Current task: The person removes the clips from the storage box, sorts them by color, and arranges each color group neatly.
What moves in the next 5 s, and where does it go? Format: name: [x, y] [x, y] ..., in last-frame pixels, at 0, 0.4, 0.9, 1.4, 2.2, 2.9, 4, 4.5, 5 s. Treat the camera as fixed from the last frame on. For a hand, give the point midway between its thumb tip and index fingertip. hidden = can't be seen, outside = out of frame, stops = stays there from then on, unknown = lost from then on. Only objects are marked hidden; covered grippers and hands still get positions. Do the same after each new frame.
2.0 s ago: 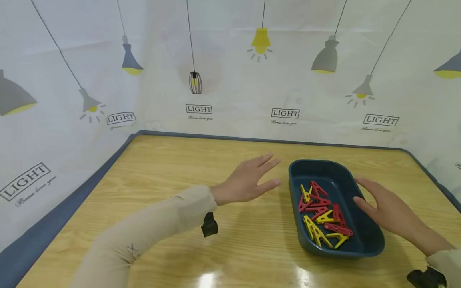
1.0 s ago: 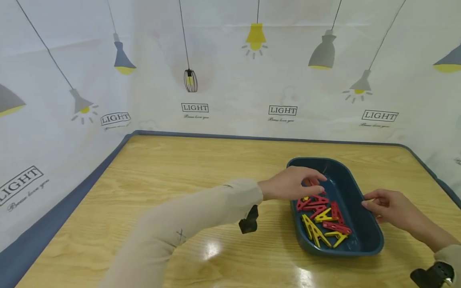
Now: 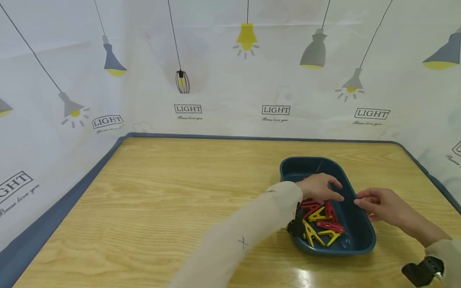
red plastic clip: [330, 210] [330, 210] [330, 210] [332, 209] [334, 211] [336, 204] [312, 182] [282, 170] [267, 181]
left hand: [338, 192] [337, 198] [334, 203] [331, 203] [333, 207] [334, 198] [313, 178] [283, 162] [269, 173]

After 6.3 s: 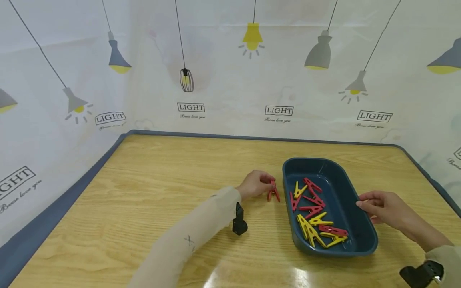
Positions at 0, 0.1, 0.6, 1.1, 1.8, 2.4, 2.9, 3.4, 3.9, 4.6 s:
left hand: [273, 181] [273, 181] [270, 180] [267, 180] [266, 180] [274, 169] [301, 171] [317, 181] [318, 186] [317, 197]

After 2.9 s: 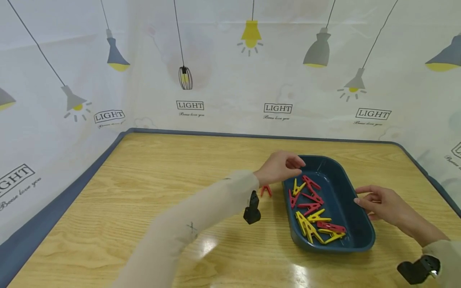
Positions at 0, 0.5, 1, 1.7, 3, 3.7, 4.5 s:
red plastic clip: [313, 198] [313, 198] [313, 198] [313, 198] [319, 200] [316, 187] [265, 167]
left hand: [300, 168] [315, 178] [317, 183] [316, 195] [316, 199] [314, 185] [268, 166]

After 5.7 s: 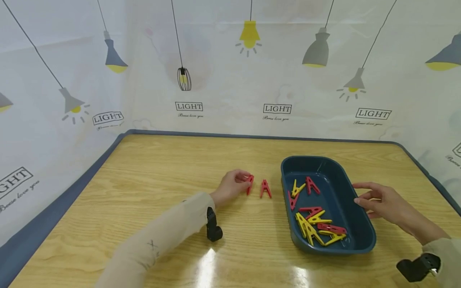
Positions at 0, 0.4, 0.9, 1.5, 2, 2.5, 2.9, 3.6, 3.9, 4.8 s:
left hand: [250, 178] [249, 178] [248, 179] [246, 181] [246, 184] [244, 179] [256, 172] [313, 196] [321, 199] [318, 207]

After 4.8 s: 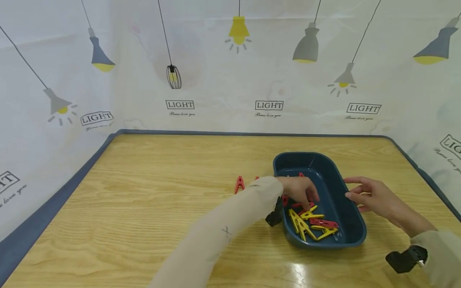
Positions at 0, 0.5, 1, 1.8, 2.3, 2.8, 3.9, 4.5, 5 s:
red plastic clip: [303, 206] [308, 208] [308, 211] [313, 201] [303, 205] [271, 200] [222, 184] stops
left hand: [310, 203] [308, 206] [307, 209] [316, 198] [306, 202] [276, 194] [227, 178] stops

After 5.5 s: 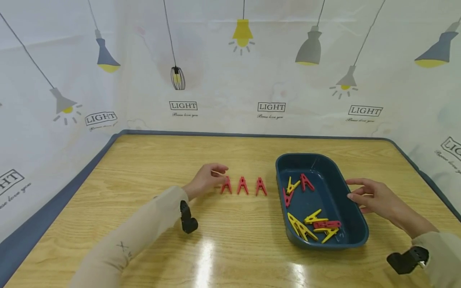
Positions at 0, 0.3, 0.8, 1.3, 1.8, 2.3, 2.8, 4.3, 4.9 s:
red plastic clip: [328, 225] [328, 225] [328, 225] [328, 225] [328, 225] [334, 224] [334, 224] [328, 215] [315, 195]
left hand: [229, 173] [246, 174] [294, 188] [325, 217] [327, 216] [332, 219] [331, 222] [326, 212] [316, 198]

